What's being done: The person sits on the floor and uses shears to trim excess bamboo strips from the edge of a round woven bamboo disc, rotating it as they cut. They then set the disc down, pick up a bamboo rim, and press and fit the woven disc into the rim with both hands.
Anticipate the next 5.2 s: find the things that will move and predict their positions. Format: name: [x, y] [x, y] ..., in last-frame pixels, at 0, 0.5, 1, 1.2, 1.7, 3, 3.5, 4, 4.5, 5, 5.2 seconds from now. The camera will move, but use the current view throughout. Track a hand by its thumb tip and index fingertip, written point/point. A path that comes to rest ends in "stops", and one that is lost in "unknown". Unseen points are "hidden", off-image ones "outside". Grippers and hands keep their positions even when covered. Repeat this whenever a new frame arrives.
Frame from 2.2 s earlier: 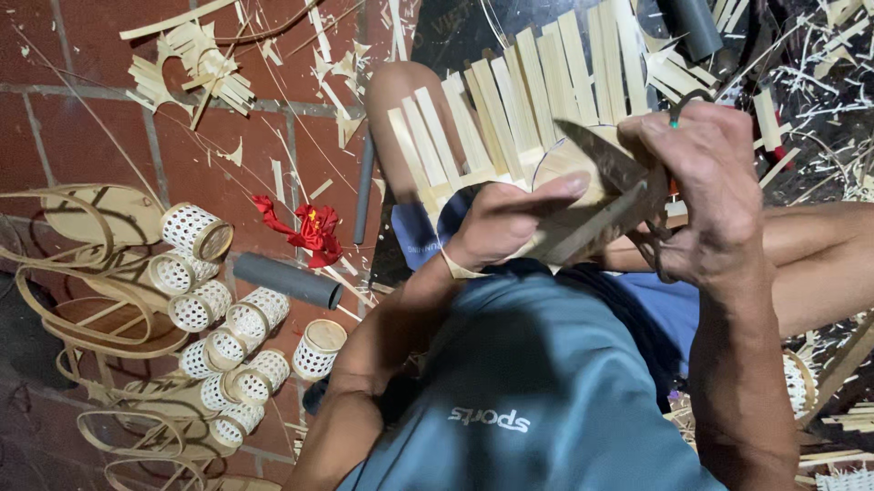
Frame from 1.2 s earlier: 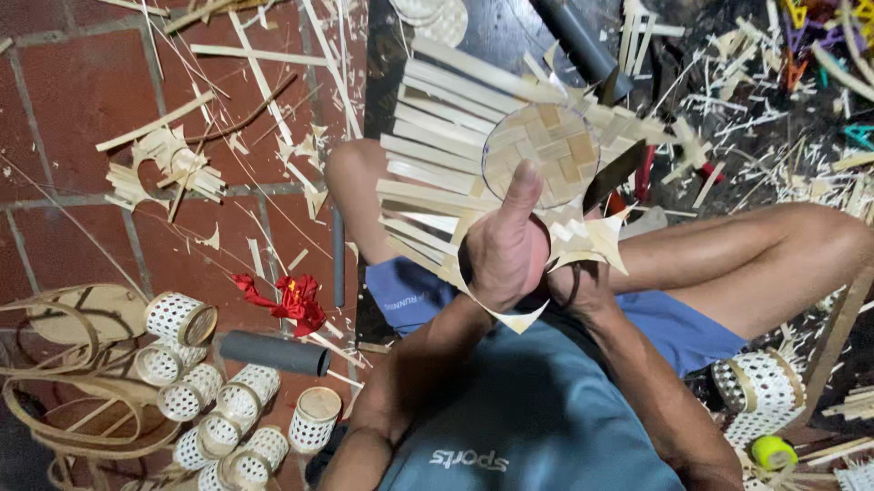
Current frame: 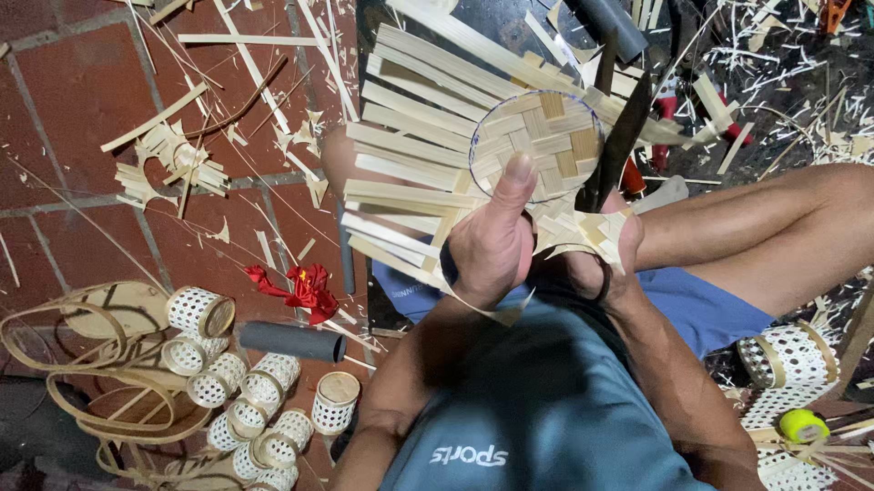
round woven bamboo disc: [535, 146] [540, 163] [543, 171] [554, 181] [560, 178] [586, 172] [572, 182] [560, 178] [557, 191] [551, 197] [527, 147]
large dark metal shears: [610, 157] [610, 174] [612, 186] [622, 190] [635, 192] [661, 189] [654, 200] [650, 191] [646, 190] [651, 179] [651, 143]
left hand: [514, 167]/[532, 143] [525, 187]/[541, 161] [521, 187]/[547, 183] [536, 192]/[553, 171] [538, 194]/[563, 184] [558, 175]/[588, 181] [556, 182]/[565, 190] [530, 185]/[512, 184] [529, 189]/[532, 180] [526, 191]/[499, 190] [506, 141]/[516, 123]
right hand: [558, 228]/[565, 179] [564, 225]/[568, 194] [579, 237]/[575, 220] [591, 237]/[580, 210] [608, 246]/[595, 203] [637, 248]/[635, 232] [643, 241]/[635, 204] [640, 235]/[628, 196] [642, 234]/[629, 195] [648, 219]/[621, 166] [659, 196]/[634, 123]

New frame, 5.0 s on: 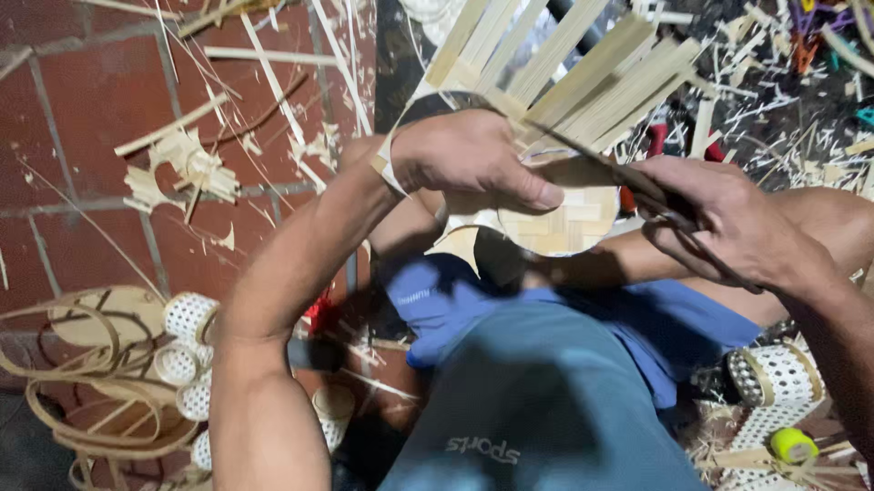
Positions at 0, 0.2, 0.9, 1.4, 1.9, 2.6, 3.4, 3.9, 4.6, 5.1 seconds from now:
round woven bamboo disc: [559, 205] [539, 156] [560, 155] [626, 58] [563, 53] [595, 116] [592, 129] [585, 133] [579, 134] [578, 137]
large dark metal shears: [649, 191] [649, 158] [670, 96] [784, 79] [629, 149] [642, 156] [642, 154] [633, 165] [631, 154] [626, 145]
left hand: [537, 198]/[509, 199] [522, 148]/[528, 135] [539, 152]/[550, 138] [631, 80]/[629, 53] [563, 54]/[558, 28] [597, 123]/[599, 100] [592, 135]/[597, 120] [588, 138]/[595, 131] [578, 138]/[586, 122] [578, 146]/[587, 132]
right hand: [646, 227]/[621, 179] [656, 206]/[632, 140] [605, 146]/[616, 104] [670, 92]/[717, 61] [595, 165]/[612, 130] [599, 199]/[603, 155] [605, 206]/[602, 187] [610, 210]/[609, 195] [615, 201]/[612, 190] [615, 201]/[608, 187]

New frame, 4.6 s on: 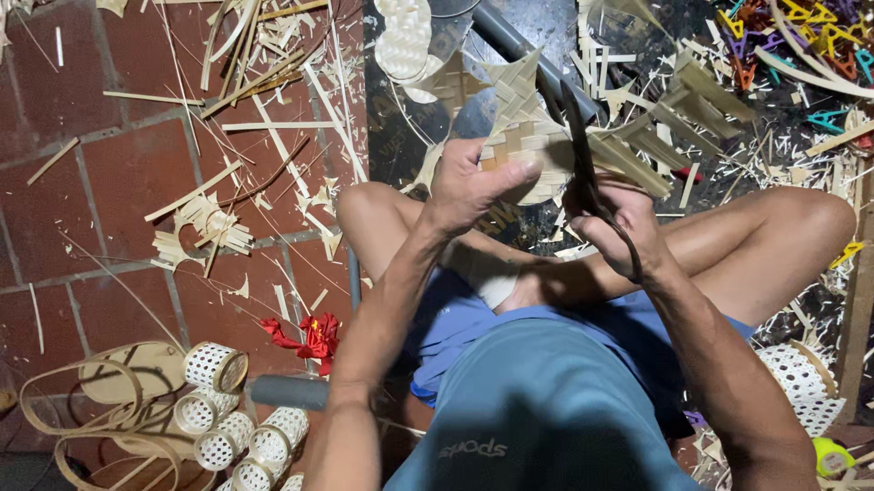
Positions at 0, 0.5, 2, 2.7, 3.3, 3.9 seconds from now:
round woven bamboo disc: [530, 164] [527, 167] [526, 167] [518, 187] [514, 187] [510, 191]
left hand: [528, 167]/[536, 153] [527, 174]/[536, 161] [531, 179]/[543, 143] [516, 196]/[537, 164] stops
right hand: [577, 221]/[574, 211] [580, 221]/[572, 209] [583, 220]/[585, 203] [589, 225]/[581, 191] [593, 210]/[581, 172] [601, 205]/[575, 165]

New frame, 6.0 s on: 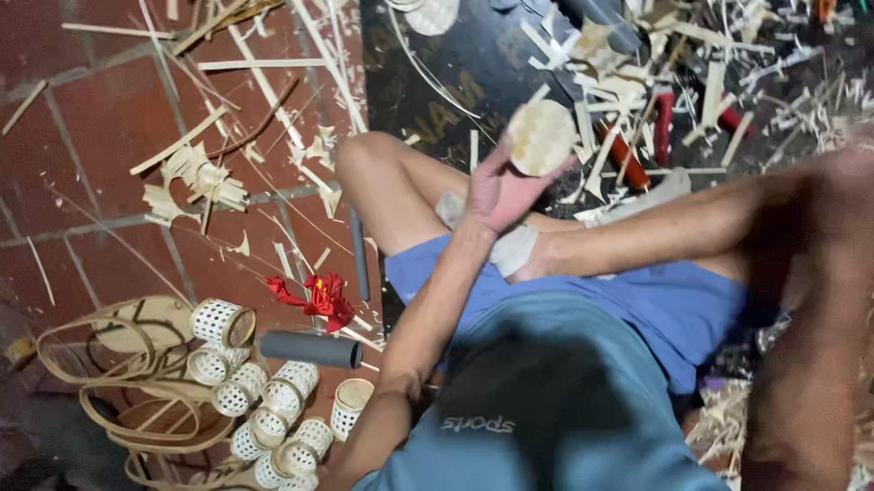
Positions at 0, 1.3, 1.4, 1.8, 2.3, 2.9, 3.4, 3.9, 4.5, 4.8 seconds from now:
round woven bamboo disc: [541, 138] outside stops
knife with orange-red handle: [621, 154] [621, 154] [621, 154] [621, 154] [621, 154] [621, 154] hidden hidden [608, 143] [666, 149]
pointed woven bamboo offcut: [601, 52] [601, 52] [601, 52] [661, 40] [685, 58] [432, 95] [88, 132] stops
fringed offcut of bamboo strips: outside outside outside outside outside outside outside outside [177, 211] [178, 212]
left hand: [506, 142]/[535, 112] [525, 53]/[499, 20] [590, 61]/outside [628, 69]/[638, 36] [653, 133]/[669, 47] [439, 67]/[438, 35] [340, 113]/[290, 86] [462, 72]/[465, 41] [243, 208]/[191, 205] [442, 158]/[422, 128]

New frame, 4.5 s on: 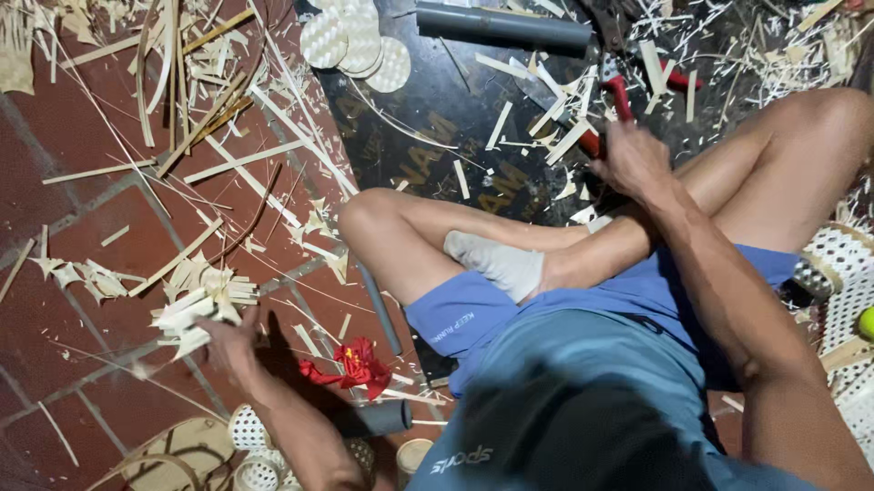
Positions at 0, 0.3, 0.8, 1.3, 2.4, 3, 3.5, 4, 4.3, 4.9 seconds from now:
round woven bamboo disc: [324, 41] [324, 41] [324, 41] [324, 41] [324, 41] [324, 41] [324, 41] [458, 116] [535, 159] [548, 150]
perforated bamboo cylinder with rim: [836, 262] [836, 262] [836, 262] [836, 262] [836, 262] [865, 77] [500, 124] [505, 126] [505, 126] [523, 132]
knife with orange-red handle: [574, 128] [627, 116] outside outside [721, 18] stops
left hand: [254, 296]/[202, 309] [431, 186]/[405, 167] [536, 152]/[548, 91] [338, 195]/[351, 163] [343, 183]/[332, 174] [497, 140]/[494, 124] [335, 23]/outside unknown
right hand: [583, 157]/[595, 130] [671, 139]/[671, 116] outside/[765, 5] outside [870, 264]/outside [793, 162]/[808, 146] [508, 160]/[499, 145] [588, 112]/[586, 108] [549, 140]/[545, 141] [561, 129]/[560, 123]

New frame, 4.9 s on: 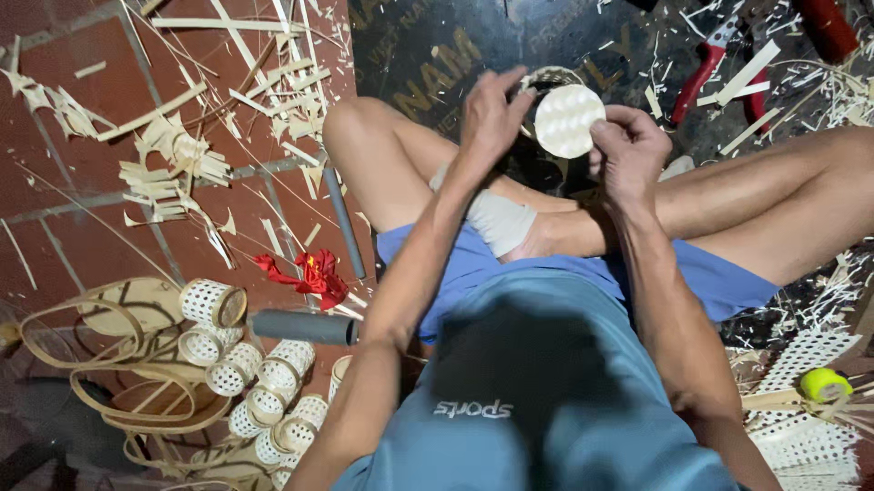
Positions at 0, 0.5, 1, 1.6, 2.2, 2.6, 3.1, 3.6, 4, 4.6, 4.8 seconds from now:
round woven bamboo disc: [569, 121] [561, 120] [564, 118] [560, 120] [565, 119] [572, 127] [564, 203] [570, 208] stops
perforated bamboo cylinder with rim: [546, 93] [561, 113] [569, 114] [566, 116] [570, 115] [580, 109] [565, 165] [574, 165] [575, 157] stops
left hand: [538, 75]/[532, 49] [533, 98]/[539, 84] [547, 121]/[540, 87] [555, 131]/[536, 88] [548, 118]/[540, 87] [577, 75]/[574, 48] [557, 182]/[553, 161] [561, 194]/[552, 170] [560, 177]/[558, 152] [573, 191]/[558, 167] [564, 190]/[557, 163]
right hand: [590, 103]/[591, 95] [583, 98]/[586, 88] [587, 92]/[595, 78] [555, 115]/[590, 85] [577, 91]/[598, 70] [564, 61]/[568, 41] [579, 178]/[588, 156] [581, 197]/[601, 176] [574, 188]/[588, 164] [575, 195]/[593, 181] [581, 190]/[598, 175]

